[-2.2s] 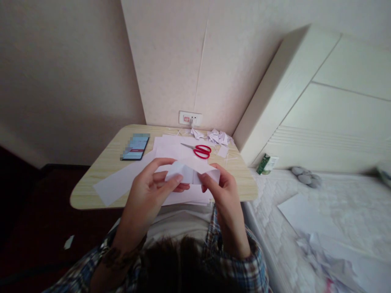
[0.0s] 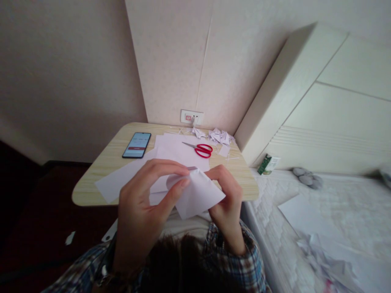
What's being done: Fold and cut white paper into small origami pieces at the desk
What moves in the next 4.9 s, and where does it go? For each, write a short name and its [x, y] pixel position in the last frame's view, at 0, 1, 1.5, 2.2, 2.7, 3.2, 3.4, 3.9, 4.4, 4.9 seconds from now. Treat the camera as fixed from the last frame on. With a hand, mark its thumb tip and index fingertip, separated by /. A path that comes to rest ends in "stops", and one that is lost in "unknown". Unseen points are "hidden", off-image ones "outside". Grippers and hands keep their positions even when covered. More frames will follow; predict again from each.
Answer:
folded white origami paper: [197, 193] [194, 224] [195, 233] [197, 217] [199, 213] [194, 209] [196, 215] [195, 214] [197, 216] [193, 203]
left hand: [185, 176]/[188, 176] [189, 191]/[188, 187] [195, 196]/[190, 205] [192, 188]/[192, 187] [194, 186]/[193, 186] [193, 185]/[192, 181] [192, 186]/[190, 186] [191, 183]/[189, 187] [192, 183]/[191, 188] [194, 177]/[193, 179]
right hand: [198, 184]/[196, 185] [191, 203]/[195, 209] [191, 209]/[196, 217] [191, 193]/[198, 201] [195, 187]/[202, 204] [192, 193]/[198, 198] [189, 195]/[198, 201] [192, 190]/[197, 204] [196, 190]/[200, 203] [205, 189]/[194, 183]

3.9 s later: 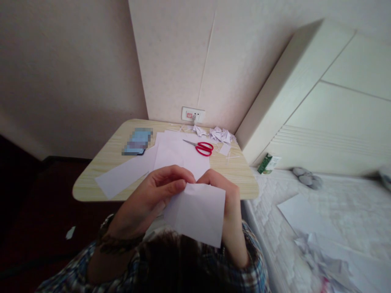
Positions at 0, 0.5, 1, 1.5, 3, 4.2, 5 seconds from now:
folded white origami paper: [196, 212] [198, 213] [194, 201] [197, 199] [173, 170] [171, 175] [182, 196]
left hand: [193, 180]/[191, 184] [194, 180]/[193, 185] [196, 175]/[195, 177] [194, 175]/[201, 167] [190, 174]/[186, 163] [188, 171]/[186, 170] [186, 178]/[198, 177]
right hand: [193, 188]/[198, 201] [197, 187]/[201, 201] [206, 187]/[196, 181] [209, 184]/[197, 176] [201, 174]/[190, 169] [204, 174]/[201, 173] [202, 183]/[200, 178]

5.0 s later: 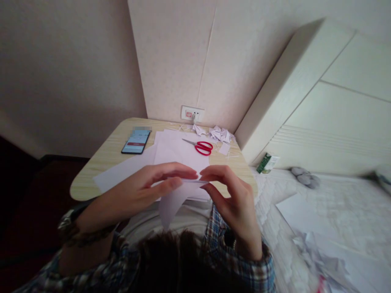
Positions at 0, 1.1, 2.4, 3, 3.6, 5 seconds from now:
folded white origami paper: [181, 195] [176, 198] [172, 211] [174, 217] [176, 212] [175, 202]
left hand: [185, 177]/[197, 175] [194, 184]/[190, 191] [196, 182]/[194, 195] [199, 186]/[195, 197] [199, 191]/[193, 200] [192, 181]/[188, 195]
right hand: [202, 182]/[199, 177] [202, 185]/[205, 185] [204, 190]/[207, 186] [203, 189]/[203, 188] [204, 190]/[204, 195] [191, 185]/[195, 190]

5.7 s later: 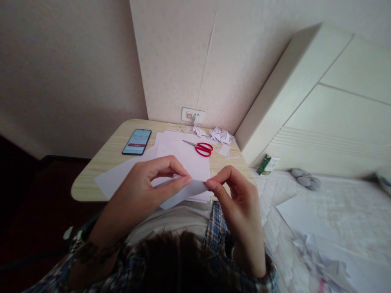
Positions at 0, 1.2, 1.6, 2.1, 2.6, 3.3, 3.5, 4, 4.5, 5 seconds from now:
folded white origami paper: [183, 191] [194, 166] [202, 154] [200, 175] [209, 187] [205, 202] [203, 196] [197, 197] [196, 195] [188, 214]
left hand: [190, 176]/[189, 185] [209, 189]/[189, 137] [187, 164]/[180, 149] [183, 164]/[190, 162] [186, 177]/[195, 186] [183, 186]/[203, 191] [182, 187]/[199, 191] [178, 188]/[192, 187] [189, 195]/[204, 173] [188, 184]/[189, 192]
right hand: [206, 178]/[211, 190] [216, 167]/[218, 181] [190, 175]/[189, 179] [222, 170]/[219, 162] [220, 184]/[211, 177] [213, 191]/[211, 175] [211, 182]/[218, 163] [204, 176]/[207, 186] [205, 175]/[206, 187] [192, 186]/[198, 197]

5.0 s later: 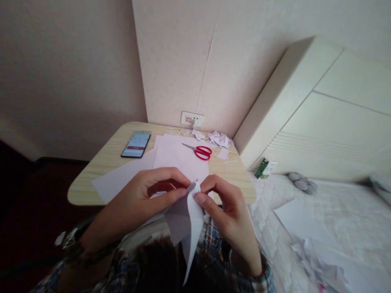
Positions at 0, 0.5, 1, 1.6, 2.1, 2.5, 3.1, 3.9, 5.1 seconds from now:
folded white origami paper: [188, 220] [185, 220] [184, 225] [190, 208] [190, 174] [189, 173] [187, 174] [183, 187] [179, 192]
left hand: [187, 189]/[189, 197] [188, 190]/[189, 201] [194, 188]/[195, 199] [184, 178]/[184, 175] [179, 166]/[167, 162] [182, 170]/[177, 165] [191, 179]/[184, 166] [182, 182]/[196, 172] [185, 177]/[194, 175]
right hand: [192, 191]/[197, 202] [190, 194]/[203, 207] [195, 187]/[208, 207] [209, 179]/[205, 189] [201, 182]/[214, 160] [203, 182]/[204, 171] [203, 175]/[203, 176] [199, 179]/[206, 177] [197, 183]/[201, 185]

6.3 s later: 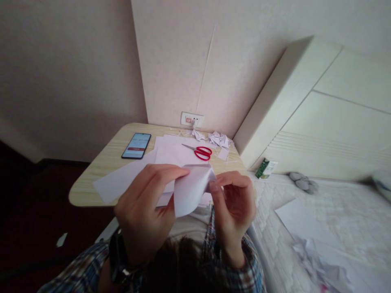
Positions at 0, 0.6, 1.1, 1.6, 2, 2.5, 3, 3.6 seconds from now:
folded white origami paper: [191, 187] [196, 191] [199, 196] [190, 209] [196, 210] [185, 212] [190, 210] [188, 202]
left hand: [179, 180]/[193, 175] [193, 186]/[196, 187] [189, 195]/[192, 187] [197, 183]/[197, 181] [199, 184]/[198, 184] [192, 181]/[198, 185] [196, 184]/[194, 185] [194, 177]/[192, 181]
right hand: [214, 184]/[217, 187] [215, 184]/[217, 187] [211, 182]/[210, 188] [205, 189]/[203, 194] [205, 191]/[201, 196] [204, 192]/[198, 195] [203, 191]/[196, 194] [200, 186]/[196, 189]

